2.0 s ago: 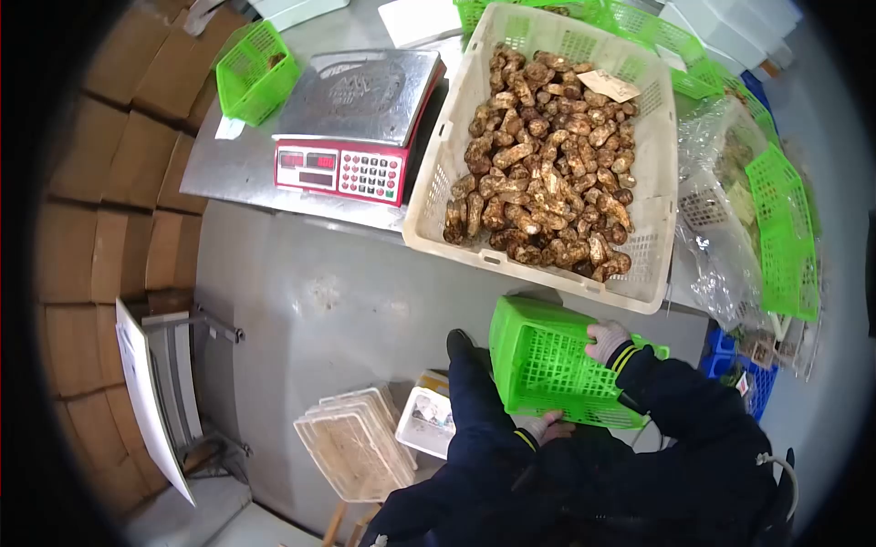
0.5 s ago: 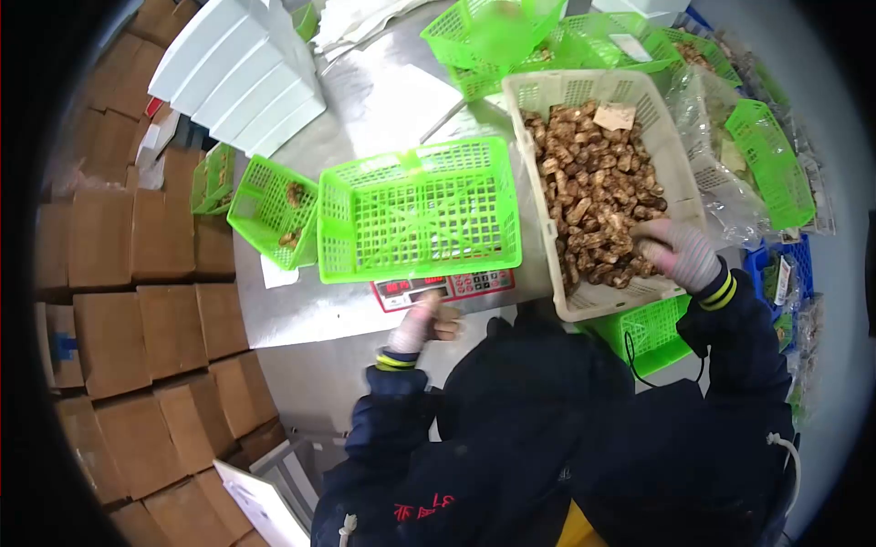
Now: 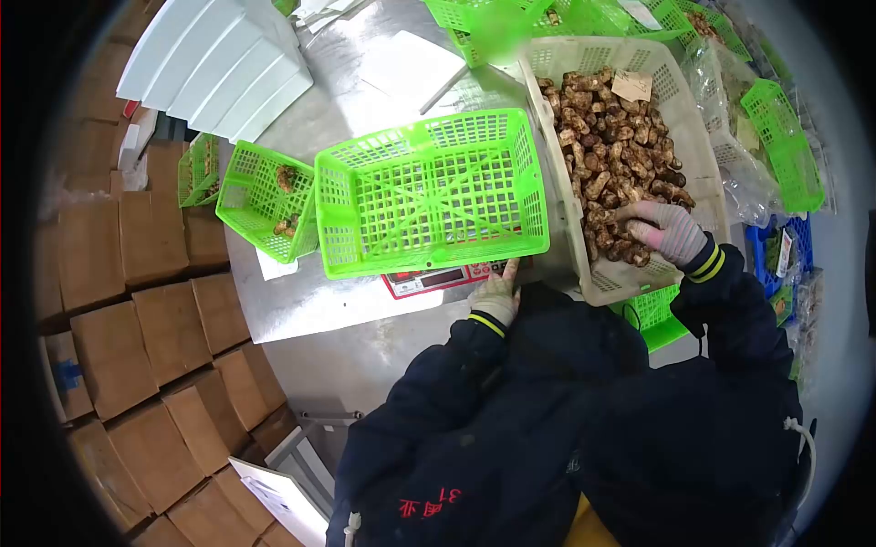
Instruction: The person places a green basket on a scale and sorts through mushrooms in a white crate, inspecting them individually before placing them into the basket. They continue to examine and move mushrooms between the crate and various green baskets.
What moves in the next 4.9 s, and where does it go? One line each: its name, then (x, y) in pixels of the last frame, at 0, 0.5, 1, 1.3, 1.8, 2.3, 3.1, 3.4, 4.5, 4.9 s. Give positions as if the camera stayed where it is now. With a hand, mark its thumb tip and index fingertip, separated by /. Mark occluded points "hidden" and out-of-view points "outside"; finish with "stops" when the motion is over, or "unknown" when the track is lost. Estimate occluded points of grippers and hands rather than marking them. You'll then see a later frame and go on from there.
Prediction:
green plastic basket: (430, 194) (430, 194) (423, 188) (411, 192) stops
curved brown mushroom: hidden hidden hidden hidden (538, 249) (447, 146) stops
slender brown mushroom: hidden hidden hidden hidden hidden (480, 225) (392, 192) stops
long tan mushroom: hidden hidden hidden hidden hidden hidden hidden (602, 155) (475, 155) (457, 170)
small brown mushroom: hidden hidden hidden hidden hidden hidden hidden hidden (577, 94) (447, 158)
left hand: (520, 291)/(512, 254) (536, 287)/(528, 263) (465, 218)/(509, 238) (558, 223)/(561, 240) (549, 194)/(529, 179) (516, 178)/(485, 159) (477, 159)/(473, 155) (582, 163)/(571, 168) (452, 152)/(470, 134) (393, 173)/(453, 140)
right hand: (634, 228)/(623, 218) (644, 230)/(631, 218) (653, 206)/(655, 193) (648, 213)/(652, 205) (620, 219)/(615, 209) (593, 177)/(595, 189) (586, 169)/(593, 153) (602, 172)/(602, 152) (571, 95)/(570, 65) (485, 169)/(463, 128)

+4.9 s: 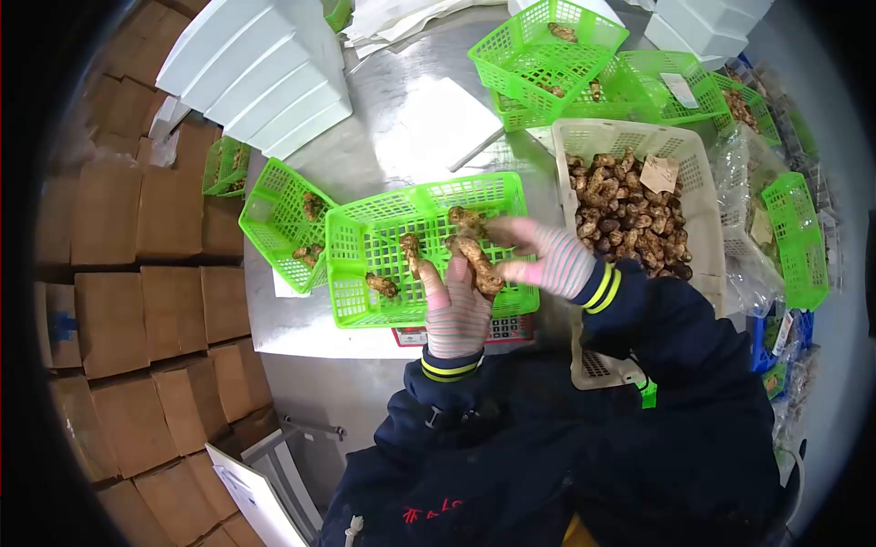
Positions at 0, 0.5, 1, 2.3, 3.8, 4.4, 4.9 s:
long tan mushroom: (476, 264) (585, 259) (572, 264) hidden hidden hidden hidden
dark-capped mushroom: hidden hidden hidden (552, 313) (383, 262) (375, 265) (375, 265)
large tan mushroom: hidden hidden hidden hidden (631, 195) (541, 248) hidden
left hand: (417, 260)/(477, 230) (541, 279)/(568, 279) (564, 286)/(547, 244) (570, 289)/(576, 283) (416, 244)/(392, 229) (546, 260)/(554, 259) (622, 287)/(611, 256)
right hand: (502, 269)/(488, 222) (590, 268)/(568, 233) (588, 282)/(575, 255) (653, 195)/(651, 186) (648, 208)/(625, 197) (616, 263)/(608, 243) (619, 204)/(601, 208)

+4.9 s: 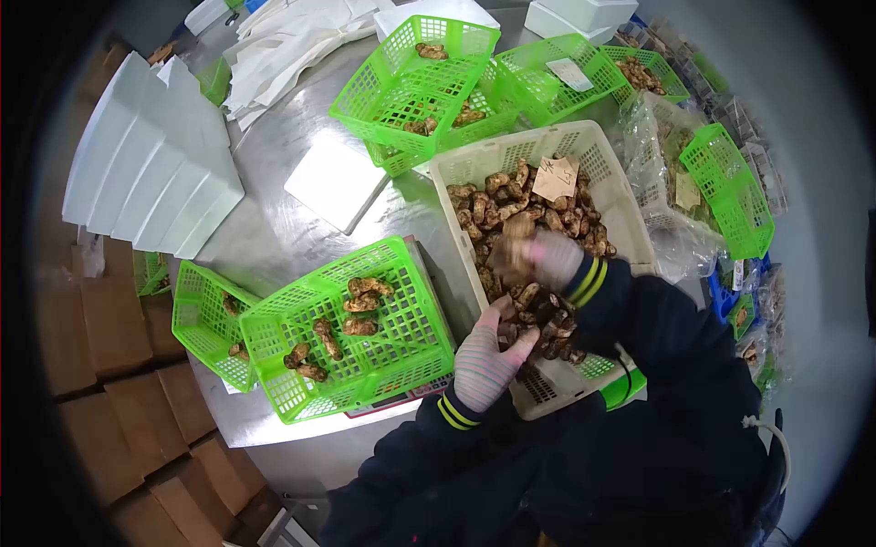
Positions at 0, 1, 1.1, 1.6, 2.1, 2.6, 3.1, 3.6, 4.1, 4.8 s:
brown mushroom: (509, 328) (521, 335) (523, 340) (528, 351) (525, 329) (516, 345) (513, 350) (520, 361) (520, 382) (499, 377)
large round-capped mushroom: (517, 230) (539, 213) (544, 222) (555, 252) (532, 296) (527, 315) (535, 326) (545, 337) (533, 363) (482, 372)
left hand: (534, 330)/(515, 298) (531, 336)/(534, 326) (533, 339)/(536, 328) (534, 351)/(536, 335) (527, 343)/(512, 310) (525, 357)/(509, 328) (513, 363)/(510, 327) (519, 378)/(521, 337) (532, 390)/(521, 343) (500, 387)/(501, 363)
right hand: (511, 241)/(496, 246) (543, 218)/(525, 202) (548, 231)/(527, 215) (562, 274)/(539, 233) (536, 313)/(524, 274) (536, 319)/(535, 294) (563, 326)/(544, 298) (579, 331)/(553, 306) (551, 376)/(539, 366) (502, 260)/(499, 248)

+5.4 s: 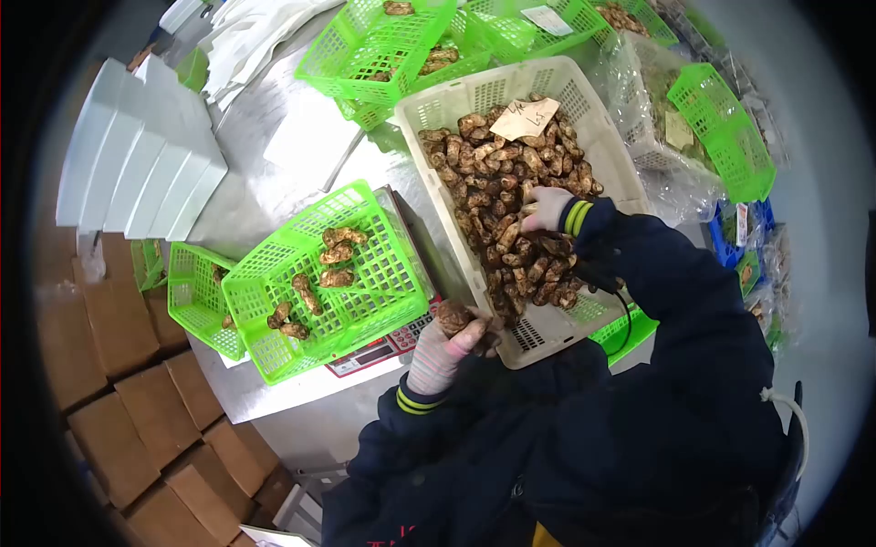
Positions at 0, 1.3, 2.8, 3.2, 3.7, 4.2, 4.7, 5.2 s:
brown mushroom: (485, 335) (285, 352) (285, 352) hidden hidden hidden hidden hidden
large round-capped mushroom: (458, 321) (439, 316) (423, 335) (437, 320) (511, 292) (521, 304) (579, 370) (680, 377)
reddish-brown mushroom: hidden hidden hidden (543, 248) (615, 233) (739, 126) (734, 141) (734, 141)
left hand: (480, 324)/(486, 319) (453, 341)/(453, 311) (445, 358)/(442, 332) (456, 336)/(456, 316) (524, 310)/(521, 295) (532, 322)/(529, 293) (583, 374)/(587, 363) (682, 388)/(680, 374)
right hand: (523, 231)/(528, 203) (547, 243)/(538, 222) (533, 277)/(520, 270) (545, 258)/(551, 256) (659, 227)/(633, 220) (764, 146)/(750, 136) (684, 327)/(668, 314) (709, 415)/(701, 405)

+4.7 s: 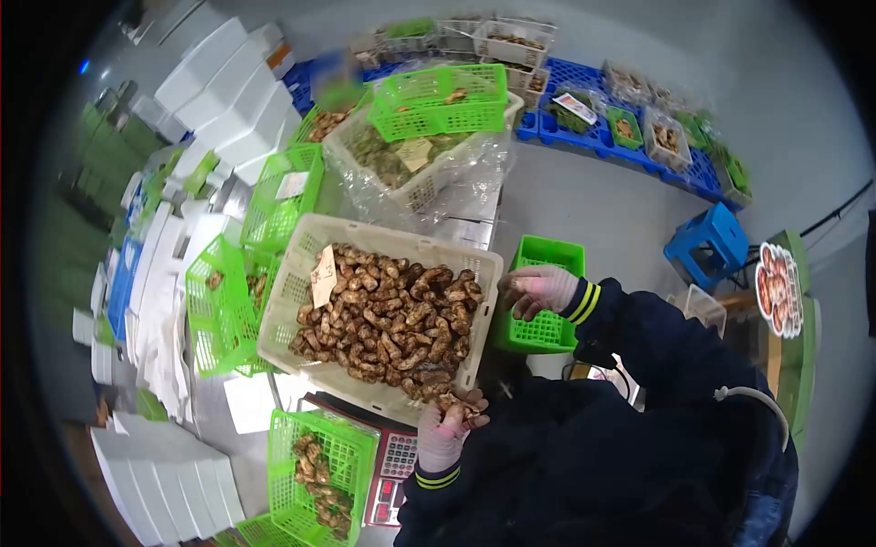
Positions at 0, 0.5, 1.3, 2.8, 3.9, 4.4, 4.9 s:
large round-capped mushroom: (456, 405) (586, 299) (622, 201) (434, 24) (360, 42) hidden hidden
pale tan mushroom: hidden hidden (415, 131) (415, 131) (415, 131) (415, 131) (405, 113)
left hand: (457, 405)/(461, 393) (595, 306)/(589, 294) (630, 197)/(622, 195) (444, 22)/(442, 29) (371, 31)/(371, 34) (394, 30)/(391, 38) (496, 28)/(469, 45)
right hand: (516, 283)/(502, 288) (670, 273)/(656, 275) (633, 209)/(620, 206) (440, 23)/(433, 22) (354, 41)/(354, 45) (344, 45)/(344, 52) (406, 75)/(403, 88)

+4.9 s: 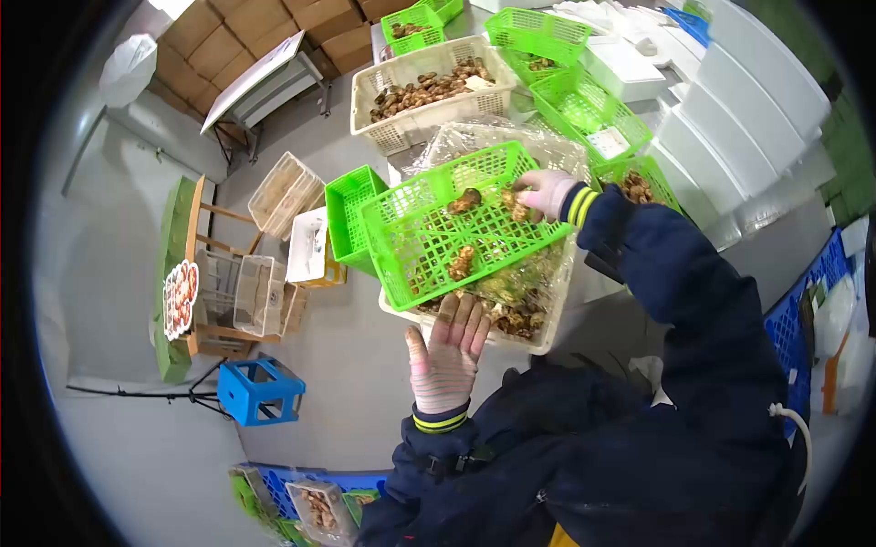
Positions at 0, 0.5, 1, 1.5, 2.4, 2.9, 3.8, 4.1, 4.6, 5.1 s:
reddish-brown mushroom: (461, 263) (461, 263) (461, 263) (458, 260) (461, 236) (453, 260) stops
thick dark-capped mushroom: (465, 201) (447, 234) (428, 268) (414, 283) (408, 286) (412, 294) (428, 281) (414, 283) (412, 283) (422, 287)
pale tan mushroom: (517, 205) (507, 200) (495, 194) (495, 194) (495, 194) (484, 187) (409, 238) (398, 244) (411, 250) (474, 240)
left hand: (403, 330)/(457, 299) (371, 299)/(405, 283) (395, 252)/(414, 237) (362, 265)/(389, 245) (380, 273)/(380, 249) (400, 287)/(391, 248) (372, 257)/(403, 238) (359, 264)/(388, 244) (354, 269)/(383, 247) (409, 279)/(391, 247)
right hand: (519, 196)/(518, 191) (456, 207)/(455, 206) (465, 258)/(460, 244) (456, 244)/(442, 230) (463, 235)/(458, 242) (480, 192)/(486, 190) (439, 264)/(428, 234) (458, 229)/(448, 218) (481, 271)/(459, 260) (493, 236)/(484, 221)

